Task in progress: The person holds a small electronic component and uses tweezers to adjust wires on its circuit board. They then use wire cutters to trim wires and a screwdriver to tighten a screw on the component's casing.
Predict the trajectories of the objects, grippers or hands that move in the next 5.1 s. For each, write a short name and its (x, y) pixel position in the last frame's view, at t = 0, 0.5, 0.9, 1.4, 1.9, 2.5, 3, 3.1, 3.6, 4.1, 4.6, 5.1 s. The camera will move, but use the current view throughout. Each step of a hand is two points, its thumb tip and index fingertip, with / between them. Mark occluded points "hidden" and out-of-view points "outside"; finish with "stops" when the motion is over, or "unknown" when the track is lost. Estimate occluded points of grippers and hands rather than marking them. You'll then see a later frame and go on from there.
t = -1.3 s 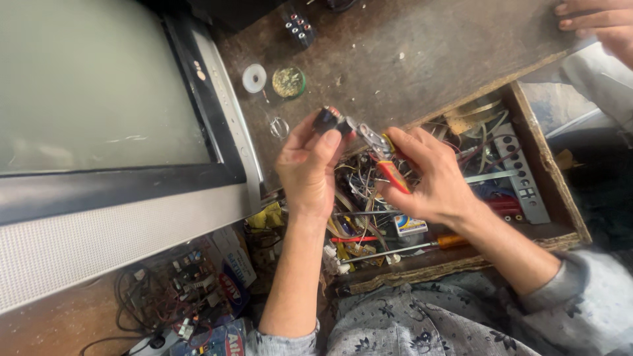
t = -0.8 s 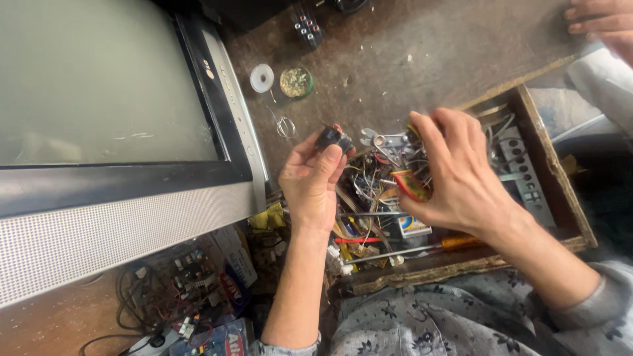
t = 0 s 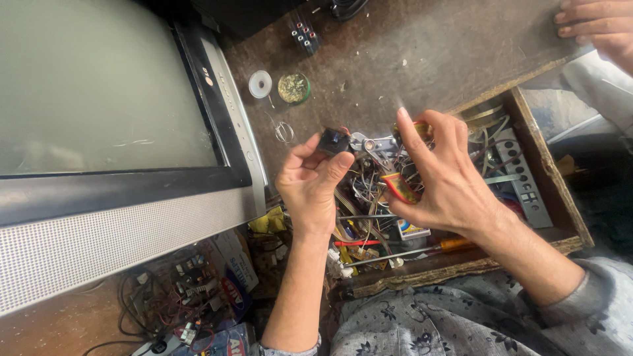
small black component with green circuit board: (334, 142) (340, 147) (343, 142) (337, 144) (325, 134) (325, 135) (332, 131) (333, 131) (334, 136) (330, 134) (309, 154) (285, 227)
wire cutters with red and yellow handles: (394, 161) (397, 169) (392, 169) (487, 98) (418, 209) (416, 209) (416, 213) (416, 211) (394, 164) (432, 185) (422, 102) (429, 95)
metal tweezers: (500, 179) (500, 179) (500, 179) (500, 179) (500, 179) (500, 179) (500, 179) (500, 179) (500, 179) (500, 179) (500, 179) (456, 194)
left hand: (347, 159)/(325, 136) (351, 164)/(328, 138) (354, 159)/(332, 132) (341, 152)/(331, 133) (314, 150)/(318, 124) (303, 140)/(322, 117) (314, 141)/(323, 118) (320, 143)/(323, 119) (335, 149)/(329, 127) (319, 145)/(322, 125) (295, 170)/(297, 142) (271, 242)/(281, 217)
right hand: (394, 197)/(403, 113) (396, 194)/(396, 117) (389, 189)/(397, 128) (438, 159)/(437, 122) (421, 232)/(415, 174) (414, 233)/(412, 179) (416, 236)/(415, 174) (418, 237)/(425, 164) (392, 191)/(408, 115) (428, 205)/(436, 136) (430, 143)/(431, 59) (494, 185)/(481, 168)

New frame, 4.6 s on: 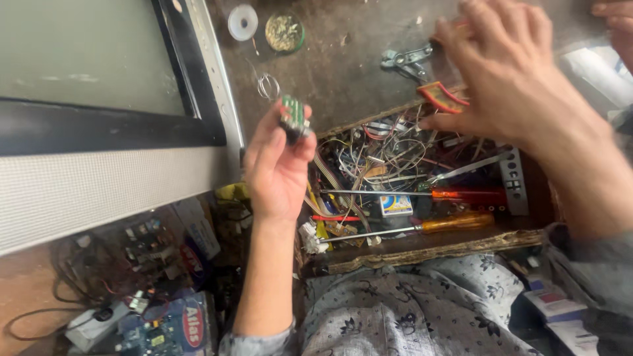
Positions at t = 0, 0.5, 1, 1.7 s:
small black component with green circuit board: (294, 117) (259, 196) (335, 125) (355, 117)
metal tweezers: (469, 168) (468, 169) (475, 129) (406, 118)
left hand: (277, 133)/(281, 100) (243, 212)/(255, 186) (328, 140)/(331, 117) (351, 126)/(351, 105)
right hand: (427, 119)/(445, 21) (485, 170)/(474, 151) (476, 149)/(479, 133) (412, 138)/(412, 128)

